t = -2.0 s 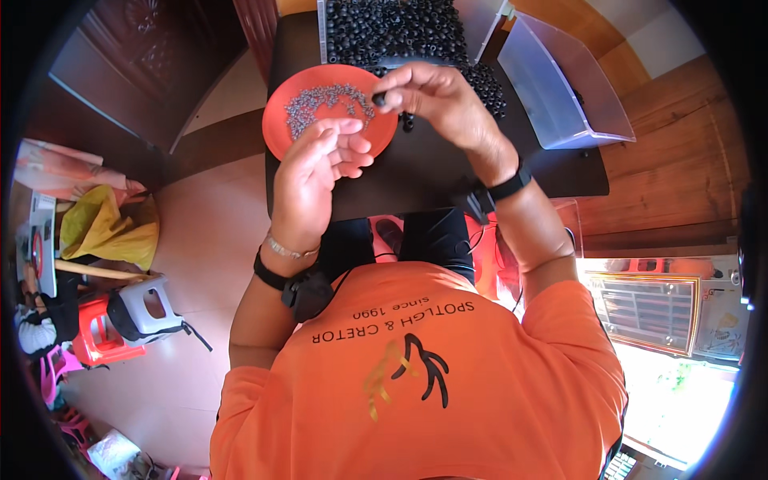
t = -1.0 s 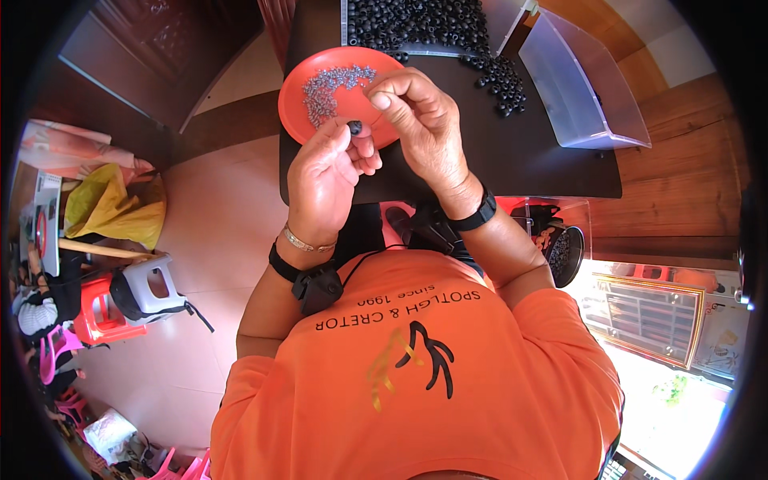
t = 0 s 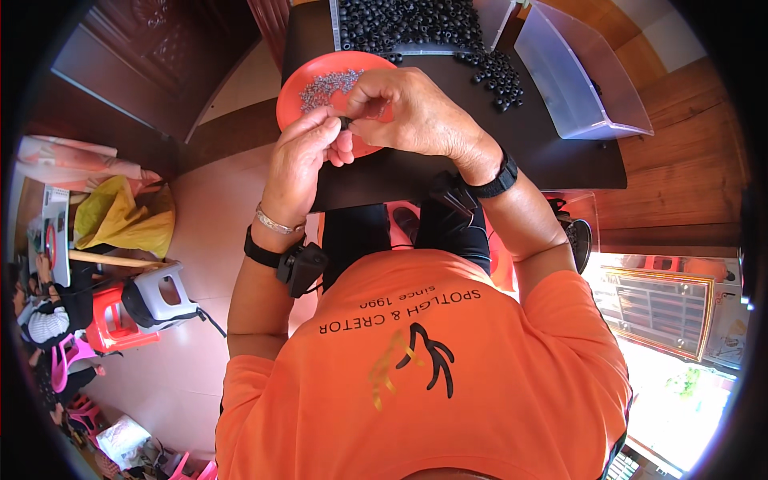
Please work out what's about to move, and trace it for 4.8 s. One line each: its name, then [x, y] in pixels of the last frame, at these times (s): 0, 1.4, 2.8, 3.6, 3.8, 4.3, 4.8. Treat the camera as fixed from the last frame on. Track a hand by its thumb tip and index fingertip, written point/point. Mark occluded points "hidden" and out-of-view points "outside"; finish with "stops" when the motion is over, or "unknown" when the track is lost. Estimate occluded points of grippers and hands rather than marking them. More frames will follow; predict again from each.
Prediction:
black plastic cap: [344, 122] [280, 133] [299, 147] [374, 105] [368, 110] [349, 141] [308, 144]
left hand: [330, 115]/[351, 127] [267, 134]/[293, 135] [282, 149]/[307, 148] [355, 101]/[383, 101] [352, 107]/[378, 106] [330, 139]/[356, 137] [294, 144]/[317, 144]
right hand: [360, 128]/[360, 112] [361, 106]/[348, 98] [341, 93]/[341, 90] [382, 99]/[371, 91] [381, 115]/[369, 106] [377, 129]/[372, 121] [427, 103]/[422, 90]

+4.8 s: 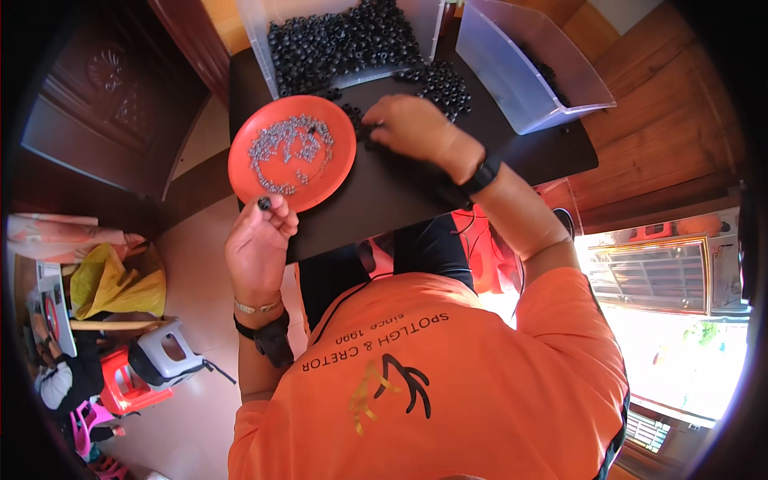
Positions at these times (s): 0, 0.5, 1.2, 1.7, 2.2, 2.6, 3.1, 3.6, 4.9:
black plastic cap: [264, 204] [256, 209] [268, 203] [279, 189] [298, 183] [310, 181] [318, 173] [322, 174] hidden
small black plastic insert: [312, 130] [312, 130] [305, 135] [298, 141] [304, 168] [308, 174] [318, 167] hidden hidden
left hand: [251, 206]/[273, 202] [244, 213]/[264, 206] [252, 207]/[275, 200] [258, 194]/[286, 190] [278, 187]/[307, 181] [288, 182]/[314, 170] [293, 172]/[321, 156] [300, 170]/[328, 154] [250, 194]/[272, 189]
right hand: [377, 132]/[370, 119] [396, 98]/[392, 91] [314, 128]/[310, 125] [305, 136]/[292, 132] [313, 166]/[300, 160] [320, 173]/[306, 164] [325, 193]/[311, 162] [331, 183]/[319, 165] [373, 106]/[371, 94]

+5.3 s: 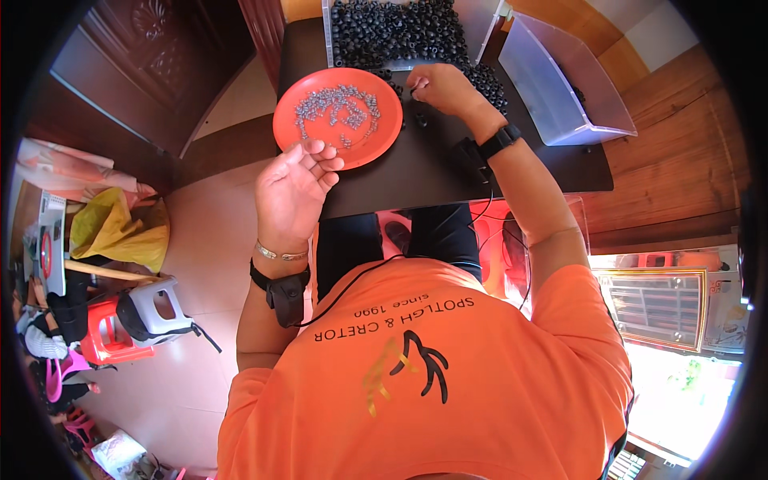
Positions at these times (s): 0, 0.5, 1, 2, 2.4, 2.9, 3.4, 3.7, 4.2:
black plastic cap: hidden [359, 144] [356, 148] [343, 162] [334, 166] [284, 158] [300, 156] [338, 143] [366, 147]
small metal spring: hidden hidden hidden hidden hidden hidden hidden [348, 118] [366, 141]
left hand: [292, 146]/[315, 148] [331, 142]/[358, 140] [339, 147]/[357, 142] [323, 158]/[349, 149] [318, 164]/[345, 157] [270, 164]/[292, 154] [285, 160]/[306, 154] [319, 146]/[342, 143] [348, 144]/[366, 146]
right hand: [416, 94]/[412, 86] [366, 151]/[356, 139] [361, 162]/[352, 141] [353, 173]/[340, 153] [344, 169]/[326, 158] [353, 124]/[345, 119] [353, 126]/[349, 119] [358, 121]/[347, 111] [375, 151]/[368, 136]

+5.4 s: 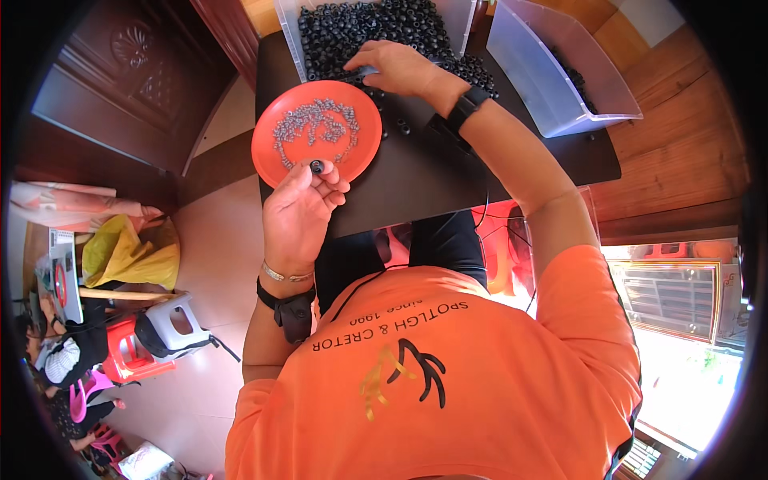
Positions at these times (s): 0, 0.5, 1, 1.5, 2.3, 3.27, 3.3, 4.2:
black plastic cap: [317, 167] [309, 168] [305, 168] [309, 170] [318, 164] [317, 172] [319, 172] [341, 168]
small black plastic insert: hidden hidden hidden hidden [345, 121] [316, 166] [317, 165] hidden
left hand: [303, 169]/[322, 170] [297, 169]/[316, 169] [293, 169]/[313, 171] [297, 172]/[317, 172] [299, 167]/[323, 169] [300, 172]/[318, 164] [299, 172]/[316, 163] [325, 163]/[337, 159]
right hand: [368, 80]/[350, 69] [405, 84]/[382, 77] [446, 74]/[439, 69] [396, 73]/[390, 70] [354, 120]/[339, 113] [328, 183]/[317, 159] [330, 185]/[317, 160] [352, 173]/[343, 156]

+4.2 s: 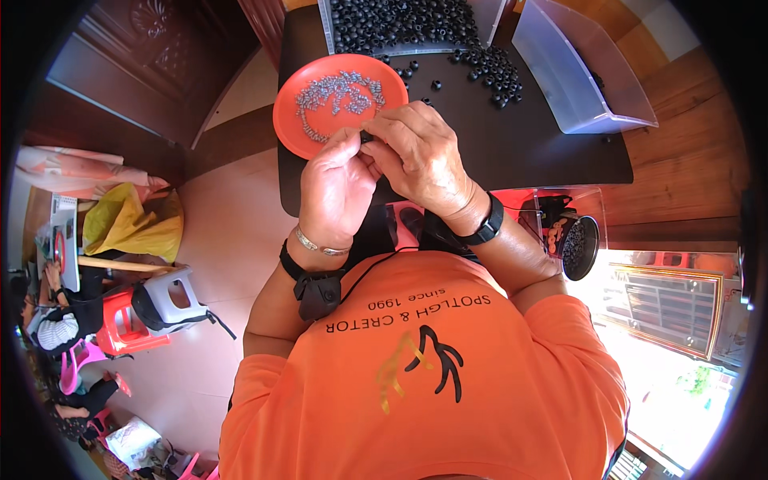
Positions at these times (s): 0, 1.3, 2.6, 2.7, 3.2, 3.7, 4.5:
black plastic cap: hidden hidden [364, 139] [365, 140] [334, 157] [294, 159] [292, 157]
left hand: [350, 132]/[363, 128] [315, 137]/[336, 140] [344, 138]/[359, 131] [345, 139]/[360, 134] [319, 159]/[336, 156] [283, 163]/[297, 160] [281, 161]/[295, 160]
right hand: [376, 144]/[371, 124] [445, 49]/[438, 38] [373, 152]/[364, 134] [373, 151]/[364, 133] [353, 147]/[340, 139] [346, 110]/[341, 109] [351, 89]/[345, 83]

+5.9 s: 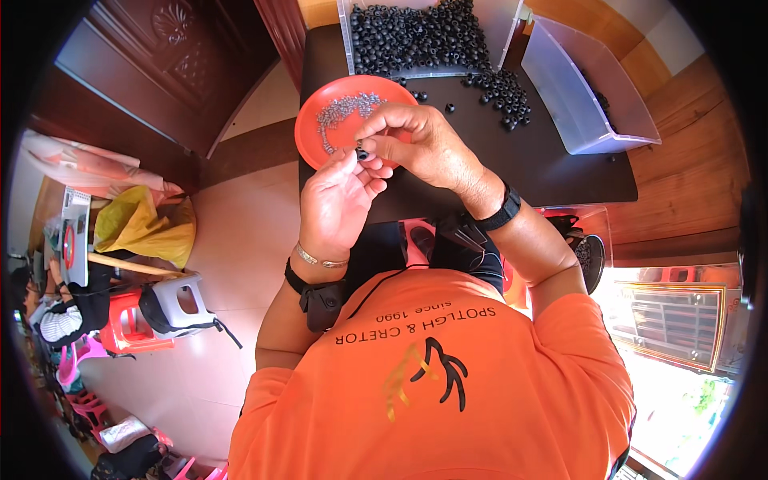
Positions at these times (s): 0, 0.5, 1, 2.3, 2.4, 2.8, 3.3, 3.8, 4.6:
black plastic cap: [362, 154] [359, 158] [366, 157] [348, 164] [347, 164] [342, 166] [356, 123] [349, 131] [359, 129]
left hand: [345, 152]/[364, 150] [343, 154]/[362, 148] [350, 161]/[373, 149] [334, 165]/[353, 165] [333, 167]/[352, 167] [330, 168]/[347, 168] [343, 125]/[360, 121] [335, 131]/[351, 128] [346, 128]/[362, 127]
right hand: [367, 146]/[363, 145] [373, 161]/[366, 149] [375, 167]/[372, 150] [467, 83]/[461, 77] [466, 82]/[461, 78] [460, 73]/[457, 70] [375, 121]/[367, 113] [363, 119]/[357, 118] [384, 105]/[377, 102]

